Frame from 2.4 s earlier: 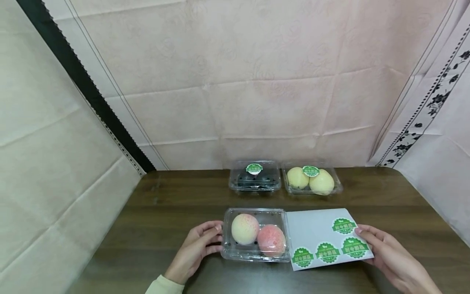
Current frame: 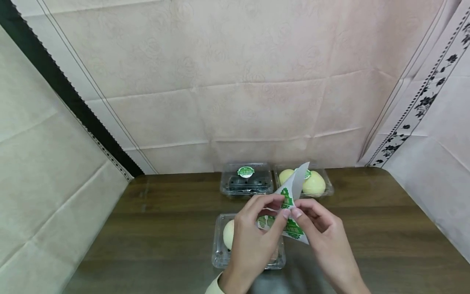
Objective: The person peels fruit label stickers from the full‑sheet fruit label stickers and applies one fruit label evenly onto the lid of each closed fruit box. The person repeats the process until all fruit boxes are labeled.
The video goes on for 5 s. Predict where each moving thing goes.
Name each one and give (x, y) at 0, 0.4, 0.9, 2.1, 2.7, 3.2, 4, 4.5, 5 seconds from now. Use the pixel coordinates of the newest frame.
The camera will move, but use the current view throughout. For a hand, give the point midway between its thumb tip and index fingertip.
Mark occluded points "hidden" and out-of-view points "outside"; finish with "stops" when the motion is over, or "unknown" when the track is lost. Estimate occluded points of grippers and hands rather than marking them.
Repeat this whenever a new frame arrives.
white sheet of green stickers: (291, 205) (301, 202) (305, 202) (286, 207) (284, 206) (287, 221) (329, 226) (325, 235) (317, 236)
round green fruit label sticker: (286, 198) (288, 206) (287, 207) (289, 206) (285, 208) (263, 203) (244, 212) (249, 219) (246, 221)
left hand: (286, 204) (285, 206) (285, 206) (287, 212) (279, 211) (254, 204) (234, 212) (242, 226) (241, 231)
right hand: (290, 207) (289, 210) (289, 212) (294, 211) (299, 211) (306, 210) (351, 213) (348, 221) (341, 229)

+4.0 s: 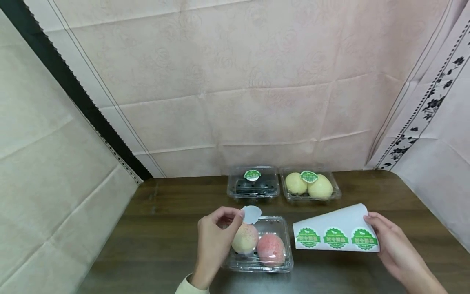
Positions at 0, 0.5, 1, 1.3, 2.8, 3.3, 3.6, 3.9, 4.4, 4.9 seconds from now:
white sheet of green stickers: (336, 229) (333, 238) (324, 239) (323, 243) stops
round green fruit label sticker: (251, 214) (256, 221) (253, 222) (250, 220) (255, 224) (257, 222) (262, 217) (264, 220) (257, 224) (254, 227)
left hand: (241, 213) (249, 227) (248, 232) (246, 229) (252, 233) (257, 234) unknown
right hand: (358, 216) (356, 224) (348, 232) (336, 222) (280, 238) (262, 234) (270, 227) (275, 226) (268, 228) (261, 228)

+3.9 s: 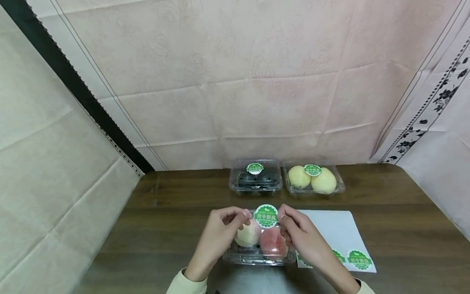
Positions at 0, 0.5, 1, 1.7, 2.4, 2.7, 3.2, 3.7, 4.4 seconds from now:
round green fruit label sticker: (267, 216) (259, 219) (256, 221) (259, 229) stops
left hand: (248, 216) (246, 219) (244, 220) (248, 228) (252, 231) stops
right hand: (278, 221) (271, 223) (264, 223) (266, 231) stops

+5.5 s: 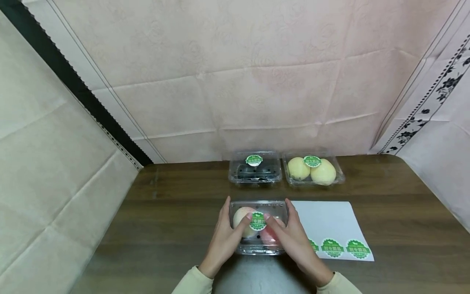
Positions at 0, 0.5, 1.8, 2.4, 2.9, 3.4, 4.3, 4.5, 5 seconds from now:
left hand: (238, 204) (239, 204) (255, 253) (263, 240) (251, 224) (231, 225) (229, 235) (232, 237) (226, 235)
right hand: (275, 206) (274, 207) (261, 247) (255, 231) (272, 213) (292, 213) (285, 228) (283, 229) (275, 226)

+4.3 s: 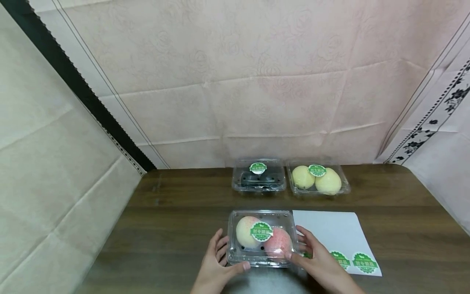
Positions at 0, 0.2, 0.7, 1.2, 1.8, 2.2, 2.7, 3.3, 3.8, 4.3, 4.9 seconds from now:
clear plastic box of peaches: (262, 238) (261, 238) (254, 234) (242, 226) (226, 222) (217, 219) (211, 217) (205, 213) (202, 208) (201, 205) (201, 197)
round green fruit label sticker: (261, 231) (261, 231) (252, 227) (239, 220) (224, 216) (215, 214) (209, 212) (203, 208) (201, 203) (199, 199) (199, 192)
left hand: (232, 244) (236, 246) (230, 244) (217, 236) (203, 231) (194, 229) (188, 227) (183, 224) (178, 224) (179, 220) (180, 213)
right hand: (289, 238) (287, 239) (279, 236) (265, 228) (247, 225) (239, 223) (232, 223) (227, 219) (223, 213) (225, 205) (223, 202)

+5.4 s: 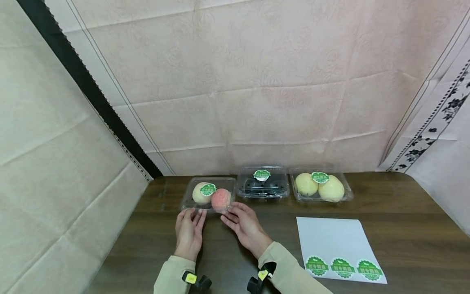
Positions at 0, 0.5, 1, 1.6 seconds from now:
clear plastic box of peaches: (209, 195) (211, 188) (211, 185) (211, 183)
round green fruit label sticker: (208, 189) (210, 183) (209, 179) (210, 177)
left hand: (190, 208) (192, 201) (193, 196) (194, 194)
right hand: (228, 206) (229, 199) stops

